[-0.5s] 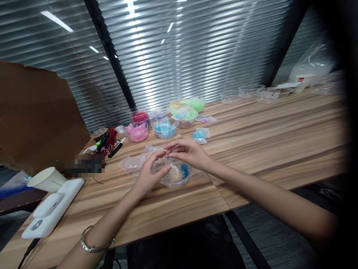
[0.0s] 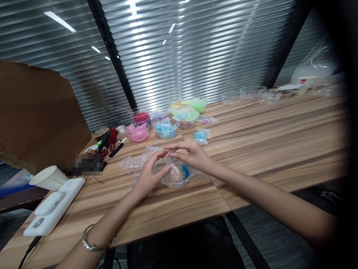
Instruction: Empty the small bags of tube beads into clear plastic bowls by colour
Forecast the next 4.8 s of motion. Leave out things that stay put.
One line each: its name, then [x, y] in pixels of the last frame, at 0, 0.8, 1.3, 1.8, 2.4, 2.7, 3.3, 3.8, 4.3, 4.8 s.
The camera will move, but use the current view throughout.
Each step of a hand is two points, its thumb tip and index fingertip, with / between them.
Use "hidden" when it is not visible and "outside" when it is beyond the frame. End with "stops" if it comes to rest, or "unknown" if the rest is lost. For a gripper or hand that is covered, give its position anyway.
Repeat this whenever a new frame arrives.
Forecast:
small clear plastic cup: [162, 165] [156, 159] [159, 159] [160, 159] [160, 159] [163, 162] [162, 161] [164, 169] [161, 168] [159, 162]
bunch of blue tube beads: [185, 171] [185, 171] [185, 171] [185, 171] [185, 171] [185, 171] [185, 171] [181, 175] [177, 179] [173, 182]
left hand: [170, 166]/[168, 153] [164, 161]/[154, 145] [168, 164]/[159, 147] [168, 164]/[160, 147] [168, 164]/[160, 148] [171, 167]/[162, 148] [169, 166]/[160, 148] [172, 175]/[164, 153] [169, 172]/[162, 153] [169, 168]/[159, 148]
right hand: [170, 155]/[163, 148] [177, 159]/[169, 163] [177, 170]/[176, 172] [177, 169]/[179, 172] [170, 151]/[171, 156] [170, 149]/[173, 155] [173, 153]/[170, 153] [180, 166]/[179, 168] [180, 185]/[181, 188] [177, 183]/[169, 187]

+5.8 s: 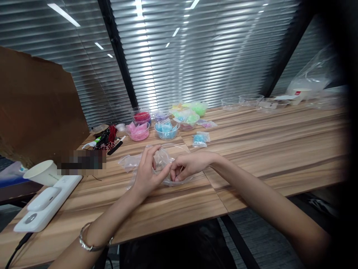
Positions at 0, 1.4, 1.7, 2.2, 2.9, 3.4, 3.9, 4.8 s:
clear plastic bowl: [176, 165] [178, 173] stops
left hand: [168, 164]/[162, 146] [171, 167]/[161, 147] [172, 167]/[161, 148] stops
right hand: [178, 182]/[176, 184] [172, 151]/[170, 149] [172, 156]/[167, 151] [174, 153]/[166, 151] [171, 156]/[167, 153] [172, 156]/[164, 154] [171, 158]/[164, 155] [170, 158]/[169, 161]

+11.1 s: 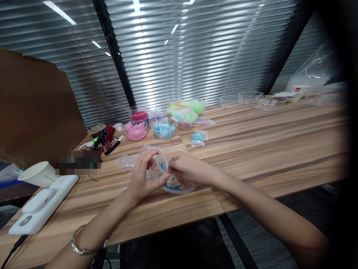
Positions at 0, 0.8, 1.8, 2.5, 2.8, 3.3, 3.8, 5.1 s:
clear plastic bowl: hidden [175, 175] [175, 175] [175, 175] [175, 175] [175, 175] [175, 175] [170, 161]
left hand: [166, 174]/[158, 150] [166, 171]/[162, 151] [166, 171]/[163, 153] [167, 171]/[164, 153] [166, 171]/[164, 154] [167, 171]/[165, 153] [167, 171]/[164, 153] [164, 177]/[162, 169]

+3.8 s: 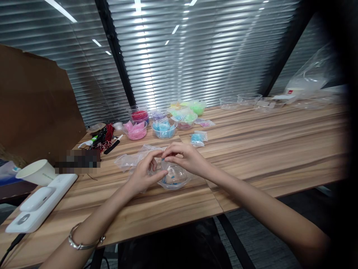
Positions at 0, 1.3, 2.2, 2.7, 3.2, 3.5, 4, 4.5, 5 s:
clear plastic bowl: [175, 175] [170, 161] [170, 160] [170, 160] [169, 160] [168, 159] [164, 156] stops
left hand: [166, 171]/[164, 152] [164, 176]/[162, 168] [165, 176]/[162, 163] [165, 176]/[164, 163] [165, 175]/[165, 162] [164, 172]/[163, 157] [165, 170]/[162, 154] stops
right hand: [165, 159]/[163, 159] [166, 178]/[154, 175] [172, 176]/[158, 178] [170, 174]/[163, 175] [172, 173]/[163, 176] [171, 167]/[162, 166] [168, 158]/[167, 160] [169, 155]/[163, 156] [167, 161]/[160, 162]

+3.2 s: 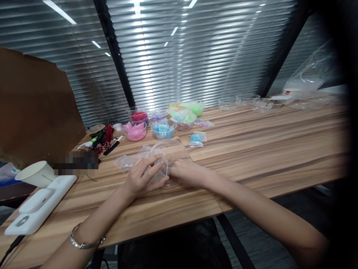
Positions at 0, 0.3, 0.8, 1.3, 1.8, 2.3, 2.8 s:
clear plastic bowl: [169, 161] [167, 159] [164, 156] stops
left hand: [164, 176]/[164, 163] [163, 172]/[162, 158] [164, 170]/[162, 155] stops
right hand: [172, 173]/[163, 177] [170, 168]/[161, 167] [168, 159]/[167, 161] [168, 156]/[163, 157] [166, 162]/[160, 163] [167, 165]/[159, 163] [166, 164]/[158, 165]

